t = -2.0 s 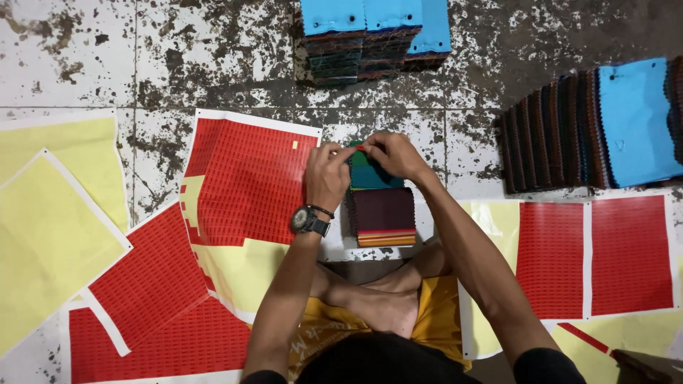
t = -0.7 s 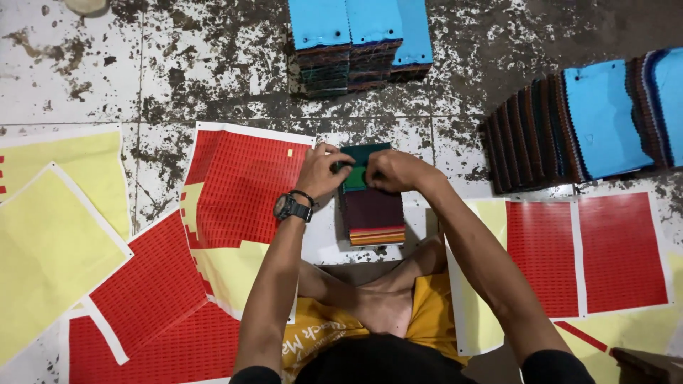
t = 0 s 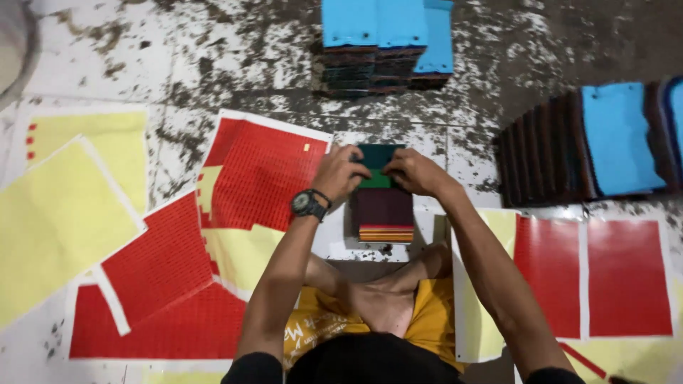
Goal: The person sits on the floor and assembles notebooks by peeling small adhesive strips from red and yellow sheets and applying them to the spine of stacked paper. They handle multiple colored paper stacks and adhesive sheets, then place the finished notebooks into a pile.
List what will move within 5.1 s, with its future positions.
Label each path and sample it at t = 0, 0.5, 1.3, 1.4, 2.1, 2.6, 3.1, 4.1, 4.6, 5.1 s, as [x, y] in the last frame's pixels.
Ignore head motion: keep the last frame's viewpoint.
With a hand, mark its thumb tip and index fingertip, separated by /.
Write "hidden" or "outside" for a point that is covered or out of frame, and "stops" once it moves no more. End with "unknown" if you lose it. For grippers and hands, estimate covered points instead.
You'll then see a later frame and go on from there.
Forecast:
partly peeled red sticker sheet: [259, 203] [259, 203] [259, 237] [258, 238] [262, 238] stops
left hand: [362, 178]/[366, 176] [306, 182]/[316, 173] [275, 279]/[257, 262] [275, 279]/[255, 263] [262, 268]/[257, 266] [263, 273]/[227, 261] [254, 275]/[223, 269] [255, 274]/[212, 273] [232, 278]/[198, 284] [198, 297]/[186, 286]
right hand: [390, 179]/[385, 173] [374, 174]/[360, 163] [281, 270]/[283, 250] [267, 267]/[276, 249] [268, 266]/[267, 246] [272, 278]/[263, 265] [259, 266]/[261, 262] [260, 283]/[252, 269] [243, 265]/[247, 263] [240, 271]/[241, 254]

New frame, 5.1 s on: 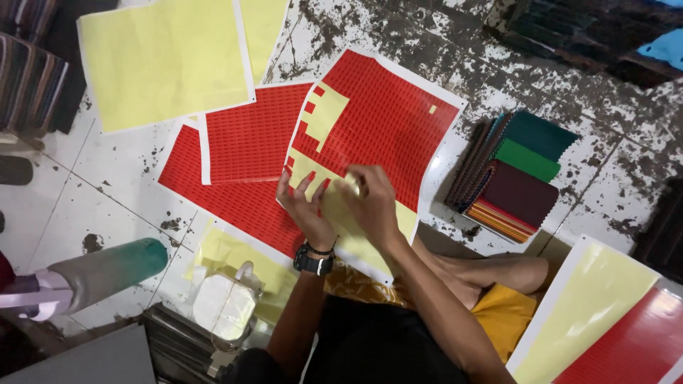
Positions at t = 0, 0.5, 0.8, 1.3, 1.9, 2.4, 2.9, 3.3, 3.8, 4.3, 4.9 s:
small red sticker: hidden hidden hidden hidden [558, 171] [523, 124] [521, 124] [521, 127] hidden hidden hidden
left hand: [295, 189]/[284, 173] [289, 192]/[289, 172] [282, 188]/[285, 167] [447, 164]/[471, 180] [534, 165]/[543, 133] [491, 136]/[511, 133] [496, 130]/[514, 129] [486, 131]/[514, 103] [498, 133]/[537, 111] [484, 129]/[513, 119] [495, 127]/[522, 122]
right hand: [338, 184]/[346, 170] [336, 178]/[342, 175] [314, 222]/[317, 215] [485, 191]/[489, 182] [564, 183]/[564, 177] [532, 131]/[527, 131] [517, 141]/[520, 139] [537, 129]/[537, 136] [538, 138]/[535, 133] [528, 131]/[524, 131] [525, 138]/[531, 131]

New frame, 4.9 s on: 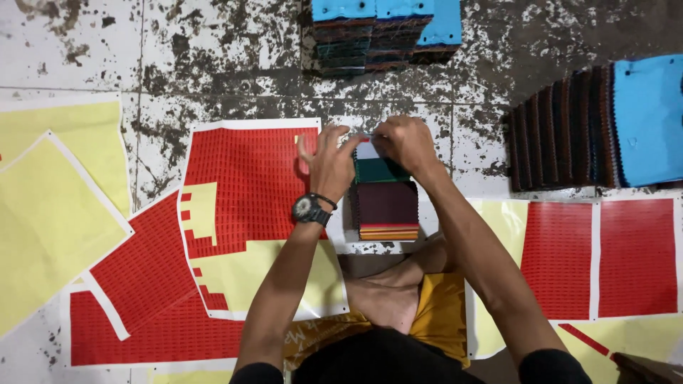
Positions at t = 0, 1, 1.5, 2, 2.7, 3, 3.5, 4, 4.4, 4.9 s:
small red sticker: hidden hidden hidden [351, 145] [365, 143] [365, 140] [365, 139] hidden hidden hidden
left hand: [345, 151]/[361, 139] [341, 153]/[355, 140] [347, 151]/[362, 142] [335, 142]/[342, 117] [342, 153]/[357, 147] [340, 155]/[353, 147] [349, 150]/[361, 145] [345, 135]/[348, 118] [374, 127]/[374, 118] [344, 143]/[353, 138]
right hand: [378, 144]/[378, 137] [371, 143]/[369, 144] [383, 142]/[381, 126] [374, 166]/[376, 157] [372, 144]/[372, 148] [374, 145]/[376, 148] [379, 142]/[378, 135] [373, 164]/[370, 159] [365, 161]/[360, 157] [372, 142]/[370, 144]

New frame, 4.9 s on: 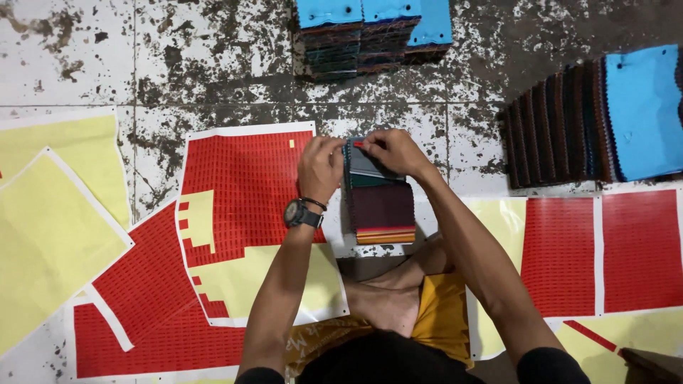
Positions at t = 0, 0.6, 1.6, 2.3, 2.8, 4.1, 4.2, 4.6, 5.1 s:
left hand: [336, 149]/[344, 143] [344, 155]/[357, 148] [365, 127]/[367, 119] [359, 158]/[359, 153] [348, 152]/[347, 138] [344, 150]/[354, 141] [346, 147]/[358, 142] [361, 171]/[368, 167] [362, 183]/[369, 174]
right hand: [364, 146]/[362, 148] [375, 147]/[371, 134] [365, 168]/[361, 166] [364, 155]/[362, 155] [368, 147]/[364, 146] [380, 148]/[382, 146] [384, 161]/[381, 152] [387, 183]/[386, 180] [388, 184]/[385, 175]

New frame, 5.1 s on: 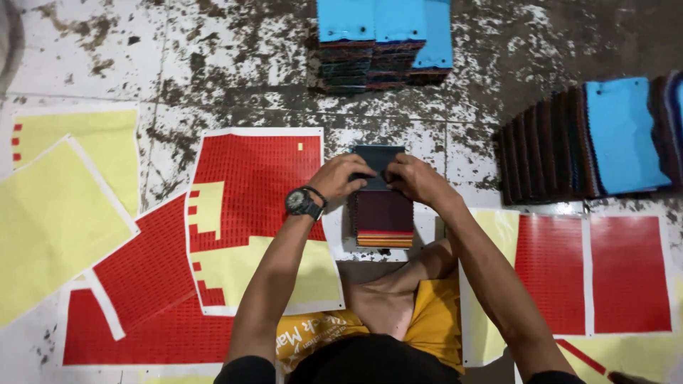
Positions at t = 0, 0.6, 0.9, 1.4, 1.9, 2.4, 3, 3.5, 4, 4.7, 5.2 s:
multicolored fabric swatch book: [382, 195] [372, 200] stops
left hand: [367, 183]/[373, 175] [333, 175]/[338, 167] [259, 242]/[224, 233] [254, 266]/[234, 254] [245, 257]/[241, 255] [238, 263]/[225, 254] [248, 265]/[220, 254] [239, 265]/[209, 260] [240, 267]/[200, 262] [240, 265]/[202, 258] [244, 263]/[205, 257]
right hand: [390, 187]/[388, 178] [376, 167]/[370, 157] [264, 222]/[253, 216] [246, 253]/[251, 238] [254, 257]/[247, 235] [243, 250]/[253, 232] [248, 255]/[247, 247] [240, 255]/[245, 243] [256, 261]/[244, 248] [251, 278]/[232, 265] [243, 260]/[240, 257]

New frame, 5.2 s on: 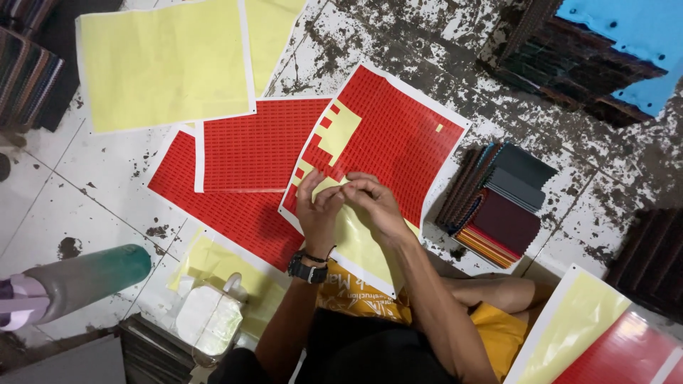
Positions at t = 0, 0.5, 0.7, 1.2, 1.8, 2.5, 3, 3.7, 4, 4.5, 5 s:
left hand: [343, 195]/[312, 170] [345, 194]/[315, 171] [338, 194]/[311, 173] [328, 186]/[298, 173] [343, 193]/[309, 172] [321, 189]/[294, 179] [284, 191]/[282, 176] [285, 189]/[283, 177] [307, 164]/[312, 150] [512, 167]/[523, 182] [551, 179]/[549, 200]
right hand: [347, 193]/[343, 188] [347, 192]/[347, 185] [342, 193]/[346, 184] [335, 184]/[348, 172] [347, 187]/[342, 183] [332, 188]/[336, 186] [327, 184]/[340, 167] [330, 186]/[334, 185] [330, 219]/[335, 213] [530, 202]/[537, 195] [567, 216]/[563, 211]

